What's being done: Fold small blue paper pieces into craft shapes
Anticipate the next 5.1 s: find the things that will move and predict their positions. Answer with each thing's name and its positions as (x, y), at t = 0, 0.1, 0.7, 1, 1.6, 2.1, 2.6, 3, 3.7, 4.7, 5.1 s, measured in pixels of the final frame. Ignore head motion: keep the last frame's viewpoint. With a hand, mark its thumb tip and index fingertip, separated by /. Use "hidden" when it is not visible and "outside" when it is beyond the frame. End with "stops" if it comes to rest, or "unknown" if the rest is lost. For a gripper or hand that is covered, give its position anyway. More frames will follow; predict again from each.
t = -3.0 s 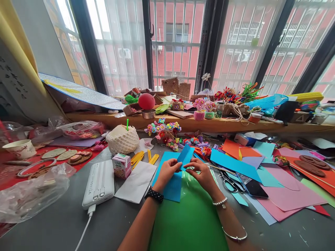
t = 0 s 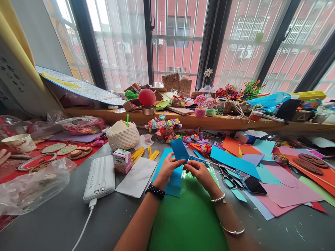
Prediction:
small blue folded paper: (180, 151) (180, 151) (181, 152) (180, 152) (181, 153) (180, 152) (179, 162) (187, 171) (186, 168) (189, 173) (188, 171)
left hand: (186, 160)/(181, 153) (186, 160)/(182, 154) (187, 161)/(181, 154) (187, 161)/(180, 154) (187, 162)/(181, 156) (186, 161)/(179, 156) (183, 157)/(178, 155) (192, 164)/(188, 164) (185, 156)/(180, 165) (191, 165)/(189, 170) (191, 165)/(186, 171)
right hand: (186, 165)/(185, 170) (186, 165)/(185, 170) (187, 164)/(188, 168) (188, 163)/(187, 168) (191, 159)/(188, 165) (189, 161)/(187, 167) (184, 169)/(187, 176) (192, 159)/(192, 158) (193, 162)/(186, 156) (192, 161)/(190, 164) (191, 161)/(191, 163)

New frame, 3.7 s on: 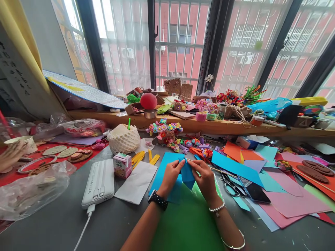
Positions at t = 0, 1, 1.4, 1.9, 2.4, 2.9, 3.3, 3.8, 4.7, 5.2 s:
small blue folded paper: (187, 174) (190, 179) (189, 177) (187, 178) (185, 178) (187, 179) (190, 157) (184, 160) (186, 157) (189, 158)
left hand: (186, 161)/(180, 171) (192, 171)/(190, 176) (192, 171)/(187, 177) (190, 170)/(182, 175) (188, 168)/(181, 173) (191, 172)/(188, 178) (186, 162)/(181, 159) (190, 167)/(186, 173) (184, 162)/(180, 160) (188, 165)/(180, 161)
right hand: (194, 168)/(187, 161) (193, 167)/(191, 169) (192, 167)/(192, 169) (191, 166)/(192, 172) (190, 168)/(192, 174) (192, 167)/(193, 173) (200, 160)/(199, 165) (193, 165)/(197, 172) (191, 170)/(186, 170) (190, 167)/(190, 170)

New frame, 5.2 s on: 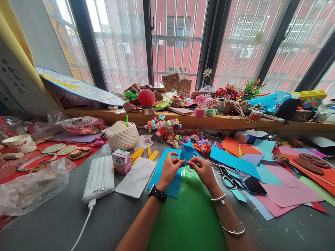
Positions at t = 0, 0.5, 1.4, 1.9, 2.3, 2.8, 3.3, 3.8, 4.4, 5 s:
small blue folded paper: (187, 153) (187, 153) (182, 157) (179, 156) (178, 155) (180, 156) (182, 159) (180, 160) (184, 162) (185, 162)
left hand: (186, 160)/(178, 156) (190, 165)/(182, 154) (188, 164)/(179, 155) (185, 161)/(174, 153) (184, 160)/(173, 153) (185, 161)/(176, 152) (187, 164)/(180, 155) (177, 152)/(175, 151) (181, 159)/(178, 158) (180, 160)/(180, 158)

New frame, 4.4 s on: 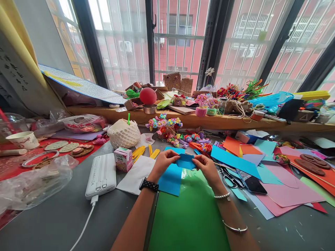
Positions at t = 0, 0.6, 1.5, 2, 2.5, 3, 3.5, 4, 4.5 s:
left hand: (182, 157)/(179, 157) (181, 159)/(181, 157) (183, 159)/(183, 159) (180, 160)/(182, 158) (182, 158)/(182, 159) (185, 162)/(184, 162) (185, 161)/(184, 162) stops

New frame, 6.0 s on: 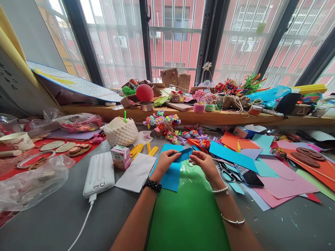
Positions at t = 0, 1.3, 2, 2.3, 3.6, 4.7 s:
small blue folded paper: (184, 155) (183, 156) (183, 156) (183, 156) (184, 160) (185, 161)
right hand: (190, 156)/(189, 155) (189, 158)/(188, 155) (192, 158)/(188, 154) (192, 158)/(188, 154) (187, 159)/(186, 159) (187, 157)/(187, 162)

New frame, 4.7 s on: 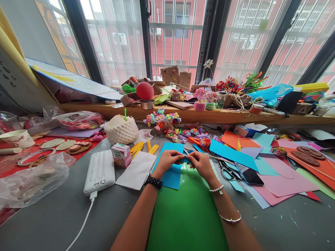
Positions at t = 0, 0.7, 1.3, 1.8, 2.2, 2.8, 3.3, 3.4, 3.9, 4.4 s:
left hand: (186, 156)/(184, 157) (183, 153)/(181, 155) (180, 151)/(178, 150) (179, 149)/(171, 144) (186, 156)/(179, 148) (185, 159)/(183, 155) (184, 155)/(182, 156) (184, 158)/(182, 156) (182, 158)/(183, 155) (185, 158)/(183, 155)

